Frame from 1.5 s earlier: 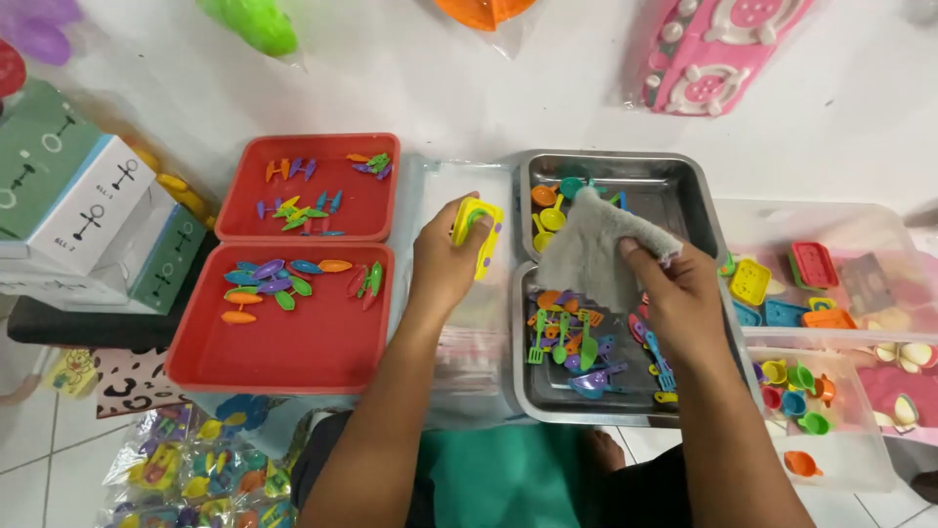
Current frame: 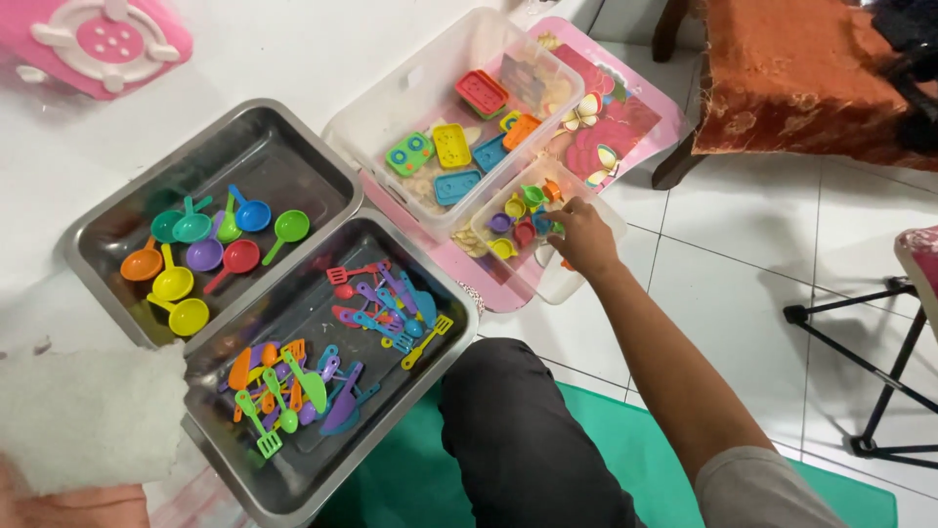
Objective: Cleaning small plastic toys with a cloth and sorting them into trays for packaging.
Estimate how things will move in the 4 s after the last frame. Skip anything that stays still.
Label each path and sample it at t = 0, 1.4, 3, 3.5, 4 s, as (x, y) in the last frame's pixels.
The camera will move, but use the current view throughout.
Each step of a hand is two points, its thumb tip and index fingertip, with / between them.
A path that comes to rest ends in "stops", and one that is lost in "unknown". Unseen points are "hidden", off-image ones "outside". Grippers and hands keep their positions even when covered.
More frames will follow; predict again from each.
grey cleaning cloth: (91, 415) (2, 468) (154, 398) (188, 400) (133, 450)
small blue toy pot: (544, 223) (41, 460) (157, 301) (163, 320) (109, 355)
left hand: (27, 443)/(46, 383) outside/(47, 435) unknown
right hand: (554, 240)/(545, 219) (71, 505)/(38, 491) (77, 326)/(92, 334) (92, 350)/(110, 348) (59, 392)/(79, 356)

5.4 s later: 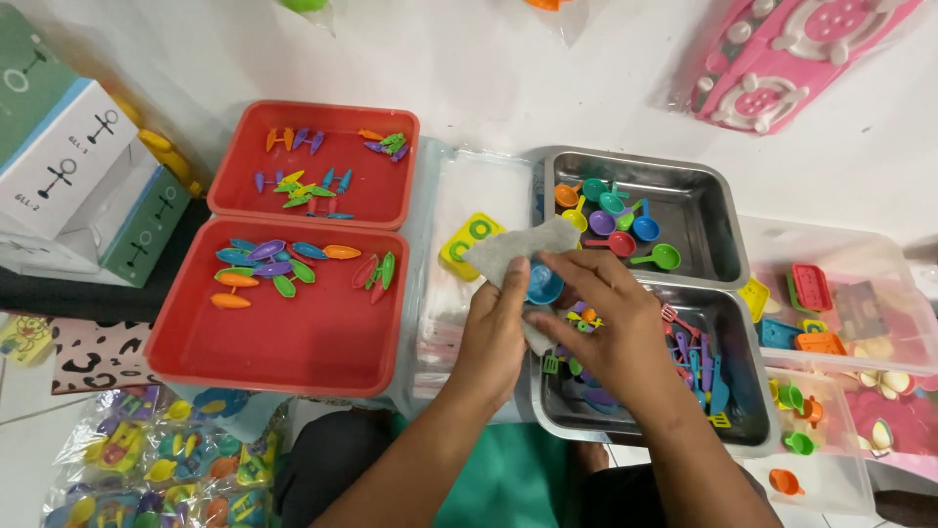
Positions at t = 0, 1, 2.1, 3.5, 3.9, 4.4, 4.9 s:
grey cleaning cloth: (520, 257) (571, 272) (543, 274) (540, 279) (549, 285) (569, 297) (549, 281)
small blue toy pot: (542, 283) (602, 283) (579, 292) (568, 301) (579, 302) (584, 289) (589, 275)
left hand: (516, 258)/(532, 283) (559, 312)/(582, 314) (553, 307)/(537, 306) (558, 289)/(546, 260) (563, 294)/(548, 266) (573, 289)/(563, 280) (561, 287)/(549, 261)
right hand: (529, 313)/(538, 260) (577, 312)/(621, 253) (563, 313)/(574, 271) (571, 282)/(563, 288) (581, 278)/(571, 284) (594, 276)/(576, 299) (580, 295)/(578, 255)

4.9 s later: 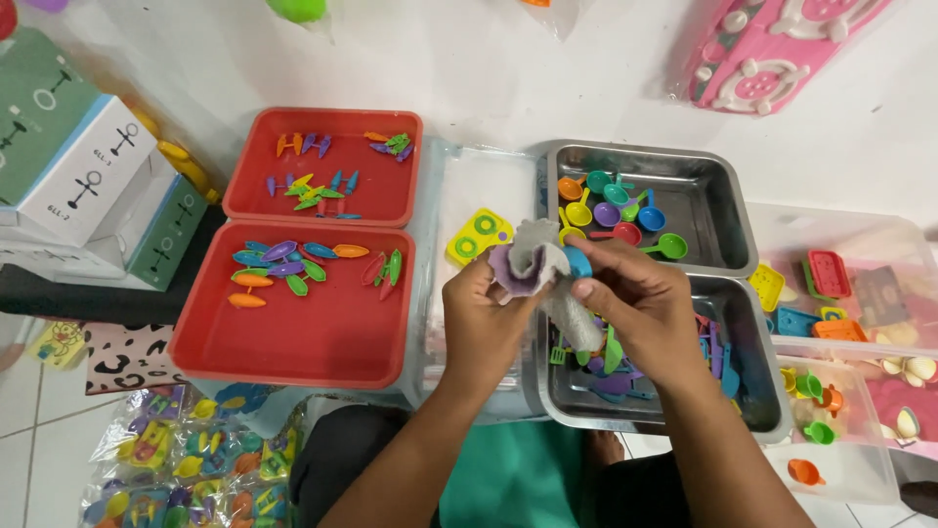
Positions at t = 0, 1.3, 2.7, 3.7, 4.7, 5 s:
grey cleaning cloth: (542, 271) (418, 228) (405, 227) (485, 234) (555, 255) (572, 273)
small blue toy pot: (576, 263) (607, 246) (497, 179) (505, 180) stops
teal toy frying pan: (616, 192) (616, 192) (616, 192) hidden (584, 260) (586, 290)
left hand: (554, 277)/(542, 252) (359, 218)/(393, 194) (380, 198)/(391, 200) (460, 215)/(475, 224) (542, 300)/(564, 267) (582, 274)/(578, 258)
right hand: (573, 284)/(570, 245) (592, 257)/(595, 231) (485, 205)/(515, 157) (642, 193)/(637, 186) (587, 287)/(587, 288) (587, 306)/(582, 308)

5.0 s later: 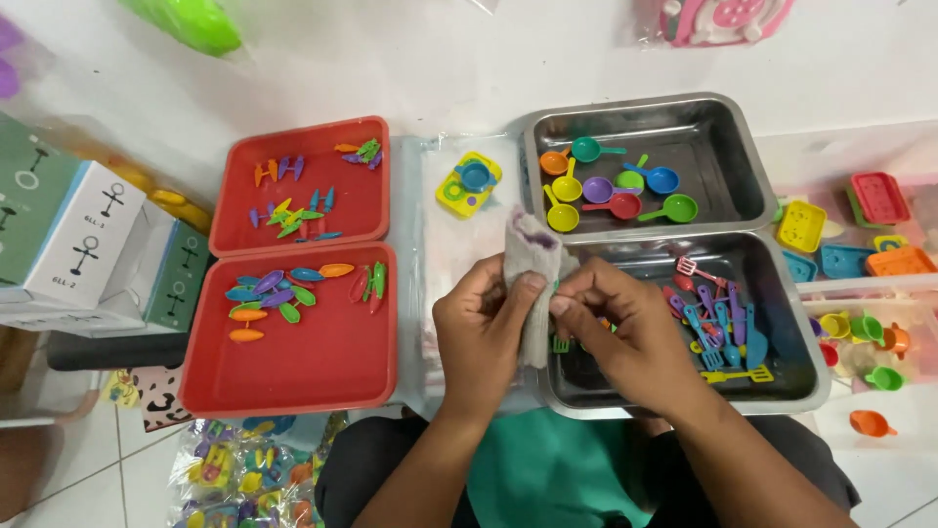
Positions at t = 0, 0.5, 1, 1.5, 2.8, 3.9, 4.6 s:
grey cleaning cloth: (531, 276) (549, 297) (542, 289) (523, 294) (564, 317) (517, 262) (525, 266)
teal toy frying pan: (555, 287) (541, 283) (527, 279) (511, 275) (585, 260) (534, 264) (543, 281)
left hand: (539, 277)/(537, 257) (516, 301)/(540, 271) (514, 283)/(533, 263) (506, 268)/(519, 299) (571, 306)/(543, 352) (521, 270)/(523, 268) (497, 285)/(521, 260)
right hand: (558, 306)/(551, 310) (578, 311)/(577, 322) (565, 307)/(553, 307) (537, 313)/(520, 307) (580, 268)/(572, 260) (555, 297)/(546, 266) (566, 300)/(554, 301)

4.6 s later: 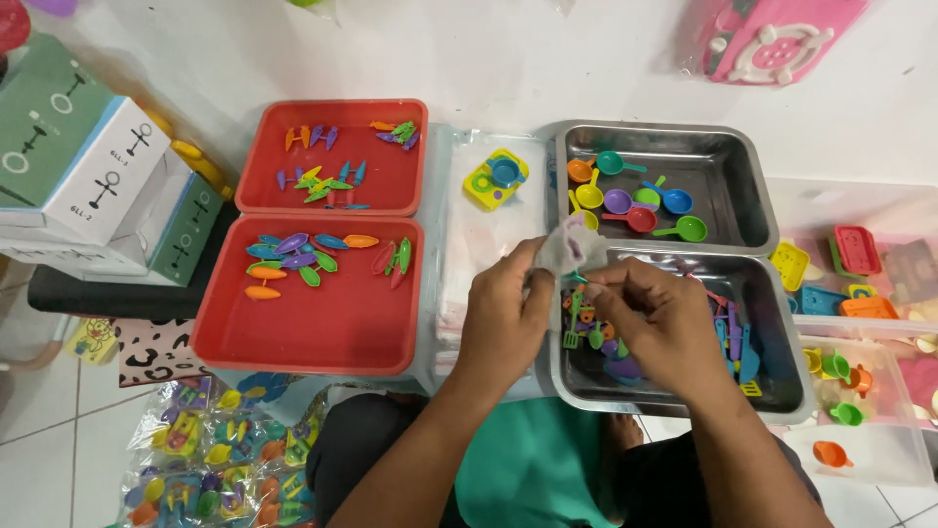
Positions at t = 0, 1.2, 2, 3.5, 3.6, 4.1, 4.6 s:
grey cleaning cloth: (567, 257) (594, 261) (533, 254) (505, 225) (510, 225) (566, 238) (604, 279)
teal toy frying pan: (576, 276) (601, 267) (646, 243) hidden hidden (528, 205) (528, 205)
green toy utensil set: (591, 331) (591, 331) (591, 331) (591, 331) (646, 299) (628, 296) (654, 320)
left hand: (538, 271)/(563, 251) (584, 270)/(588, 271) (526, 255)/(513, 270) (477, 209)/(484, 205) (487, 211)/(495, 212) (562, 250)/(567, 262) (618, 291)/(610, 322)
right hand: (597, 295)/(586, 295) (580, 288)/(572, 306) (658, 239)/(653, 227) (651, 303)/(652, 286) (666, 302)/(664, 286) (642, 316)/(652, 298) (636, 277)/(648, 282)

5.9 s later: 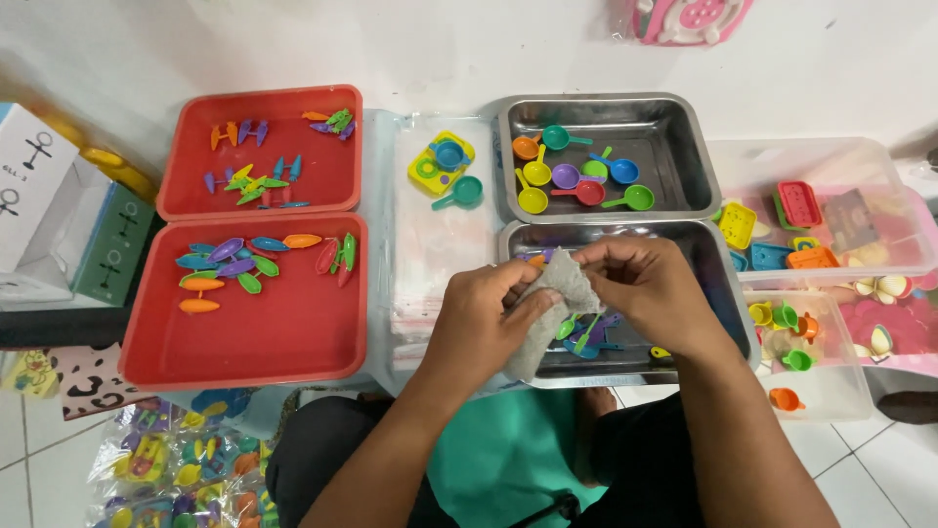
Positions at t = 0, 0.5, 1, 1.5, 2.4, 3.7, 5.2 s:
grey cleaning cloth: (550, 305) (547, 303) (533, 286) (484, 251) (523, 280) (535, 284) (536, 286)
green toy utensil set: (577, 323) (582, 320) (568, 318) (593, 242) (551, 260) (572, 224) (577, 250)
left hand: (550, 298)/(546, 288) (551, 292)/(548, 301) (533, 262)/(529, 293) (440, 234)/(467, 221) (517, 283)/(525, 280) (535, 250)/(540, 270) (542, 275)/(543, 266)
right hand: (585, 283)/(574, 275) (579, 277)/(566, 275) (557, 293)/(545, 272) (617, 235)/(618, 226) (557, 273)/(567, 261) (556, 274)/(565, 244) (566, 246)/(575, 235)

